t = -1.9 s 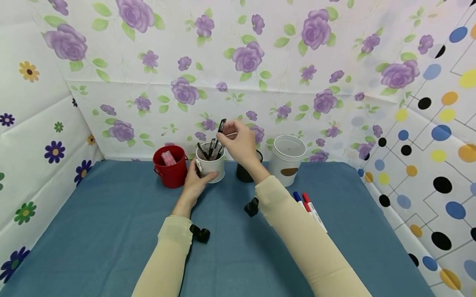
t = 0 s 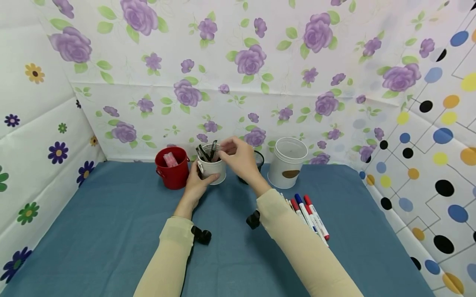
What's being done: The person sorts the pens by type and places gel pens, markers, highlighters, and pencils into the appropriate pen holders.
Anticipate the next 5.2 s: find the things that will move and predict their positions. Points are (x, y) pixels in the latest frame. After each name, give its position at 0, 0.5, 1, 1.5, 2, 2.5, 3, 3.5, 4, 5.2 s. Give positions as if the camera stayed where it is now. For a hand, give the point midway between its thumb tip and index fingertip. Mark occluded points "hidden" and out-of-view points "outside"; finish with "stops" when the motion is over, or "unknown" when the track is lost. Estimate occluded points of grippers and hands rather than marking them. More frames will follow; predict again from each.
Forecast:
left hand: (208, 164) (207, 164) (205, 166) (202, 170) (211, 177) (236, 173) (241, 167) (244, 167) (245, 165) (247, 165)
right hand: (218, 149) (250, 151) (285, 165) (298, 175) (306, 180) (304, 182) (298, 187) (296, 187) (288, 198) (285, 221)

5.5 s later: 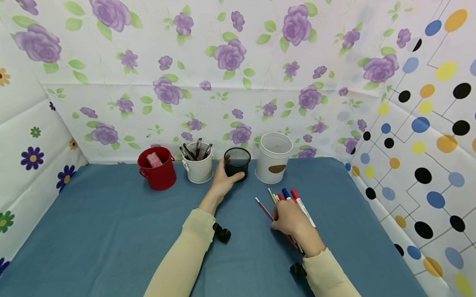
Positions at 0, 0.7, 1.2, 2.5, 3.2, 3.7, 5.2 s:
red pencil: (276, 223) (276, 186) (263, 139) (232, 152) stops
right hand: (270, 221) (272, 191) (257, 143) (235, 150) (252, 154) (264, 179) (269, 206)

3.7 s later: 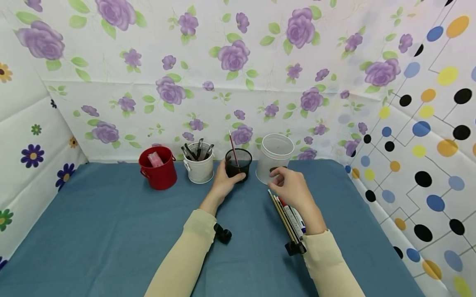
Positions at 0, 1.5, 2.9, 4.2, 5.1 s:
yellow pencil: (283, 219) (278, 218) (272, 182) (249, 143) (237, 151)
right hand: (265, 180) (270, 207) (270, 174) (248, 138) (235, 148)

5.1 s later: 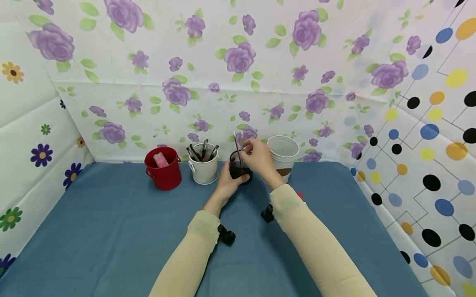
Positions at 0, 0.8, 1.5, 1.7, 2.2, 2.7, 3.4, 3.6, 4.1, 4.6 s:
yellow pencil: (291, 227) (291, 227) (291, 227) (291, 227) (290, 227) (288, 228) (280, 217) (275, 208) (272, 185) (267, 143)
right hand: (239, 149) (264, 172) (278, 199) (277, 202) (276, 209) (274, 212) (267, 202) (268, 193) (270, 173) (266, 136)

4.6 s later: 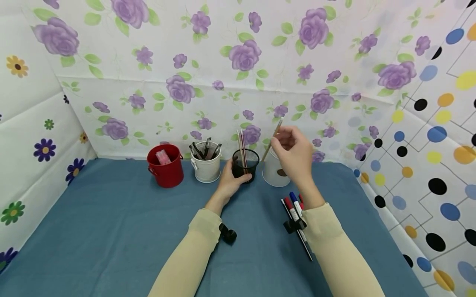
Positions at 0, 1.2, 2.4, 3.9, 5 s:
yellow pencil: (271, 143) (244, 152) stops
black pencil: (297, 230) (297, 230) (297, 230) (293, 230) (274, 182)
right hand: (270, 135) (240, 145) (278, 191) (281, 216) (270, 172)

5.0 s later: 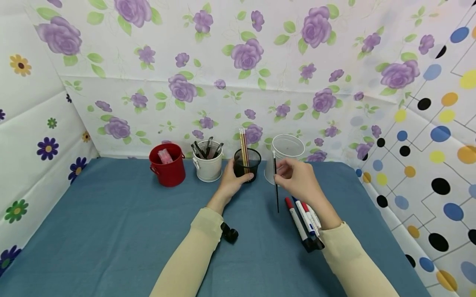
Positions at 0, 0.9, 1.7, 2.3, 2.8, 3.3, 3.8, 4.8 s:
black pencil: (276, 181) (257, 137) (246, 147) (239, 150) (245, 150) stops
right hand: (272, 171) (257, 127) (244, 140) (242, 145) (255, 149) (291, 164) (298, 178) (300, 183)

